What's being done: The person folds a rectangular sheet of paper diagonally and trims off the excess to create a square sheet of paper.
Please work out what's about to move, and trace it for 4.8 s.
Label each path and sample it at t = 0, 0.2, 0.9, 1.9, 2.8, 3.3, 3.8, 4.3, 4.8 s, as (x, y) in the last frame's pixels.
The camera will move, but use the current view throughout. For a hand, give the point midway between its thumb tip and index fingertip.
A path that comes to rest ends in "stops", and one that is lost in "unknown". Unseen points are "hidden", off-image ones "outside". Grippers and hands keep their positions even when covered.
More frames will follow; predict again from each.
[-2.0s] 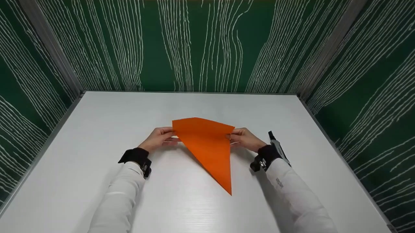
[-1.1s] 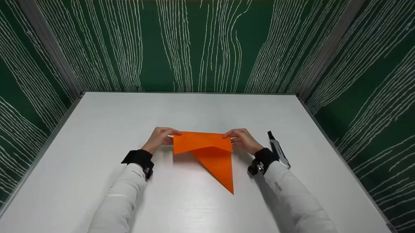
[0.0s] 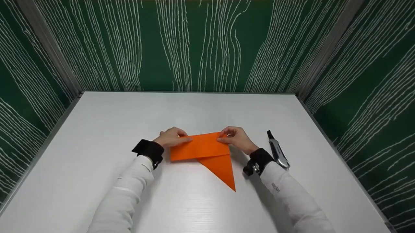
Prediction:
orange sheet of paper: (209, 151) (209, 152) (209, 153) (209, 156) (204, 157) (203, 158) (197, 158) (203, 161) (205, 162)
left hand: (199, 138) (204, 138) (210, 137) (213, 139) (207, 141) (206, 143) (199, 142) (207, 145) (209, 146)
right hand: (226, 137) (226, 137) (227, 138) (215, 138) (223, 140) (225, 141) (234, 141) (219, 141) (216, 144)

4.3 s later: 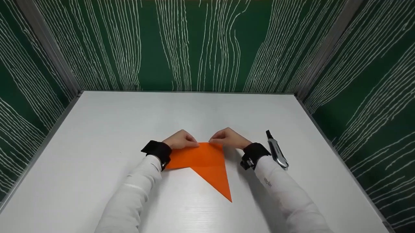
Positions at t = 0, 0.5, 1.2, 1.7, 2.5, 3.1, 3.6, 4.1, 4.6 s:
orange sheet of paper: (202, 161) (204, 162) (209, 161) (217, 160) (216, 161) (213, 161) (214, 160) (215, 162) (214, 165)
left hand: (206, 145) (208, 146) (206, 144) (198, 144) (195, 144) (190, 144) (190, 144) (194, 146) (197, 148)
right hand: (218, 141) (215, 144) (219, 142) (228, 141) (232, 143) (239, 143) (239, 143) (238, 144) (233, 147)

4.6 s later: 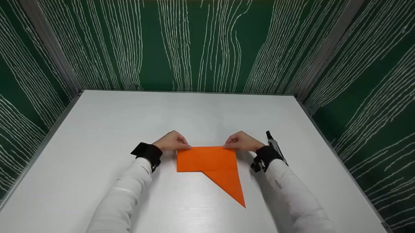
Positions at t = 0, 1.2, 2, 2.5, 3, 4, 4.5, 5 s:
orange sheet of paper: (214, 165) (214, 169) (215, 171) (213, 171) (212, 173) (197, 161) stops
left hand: (197, 148) (207, 151) (212, 152) (214, 152) (214, 153) (210, 145) (209, 144) unknown
right hand: (233, 147) (224, 150) (219, 152) (218, 152) (217, 154) (220, 147) (219, 154) (211, 148)

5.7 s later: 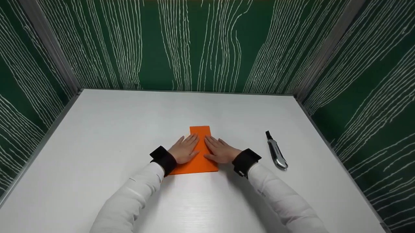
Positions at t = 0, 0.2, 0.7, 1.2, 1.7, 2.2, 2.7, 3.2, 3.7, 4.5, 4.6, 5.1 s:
silver and black utility knife: (275, 150) (275, 150) (275, 150) (275, 150) (275, 150) (275, 149) (275, 148) (275, 148) (272, 146) (237, 159) (233, 163) (219, 178)
right hand: (213, 146) (215, 144) (217, 141) (239, 133) (281, 142) (283, 154) (282, 155) (281, 153) (281, 153) (252, 167) (250, 171) (238, 185)

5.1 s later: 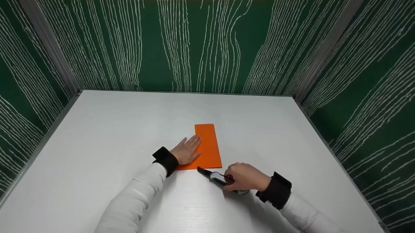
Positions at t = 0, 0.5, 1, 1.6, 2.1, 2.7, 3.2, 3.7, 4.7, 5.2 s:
silver and black utility knife: (219, 179) (217, 180) (217, 181) (218, 181) (220, 180) (228, 180) stops

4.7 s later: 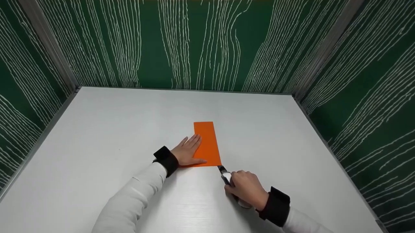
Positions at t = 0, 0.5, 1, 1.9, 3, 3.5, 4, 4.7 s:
silver and black utility knife: (228, 179) (231, 178) (233, 176) (233, 168) (228, 154) stops
right hand: (239, 187) (242, 185) (246, 183) (246, 173) (240, 158) (238, 155) (237, 156) (238, 159)

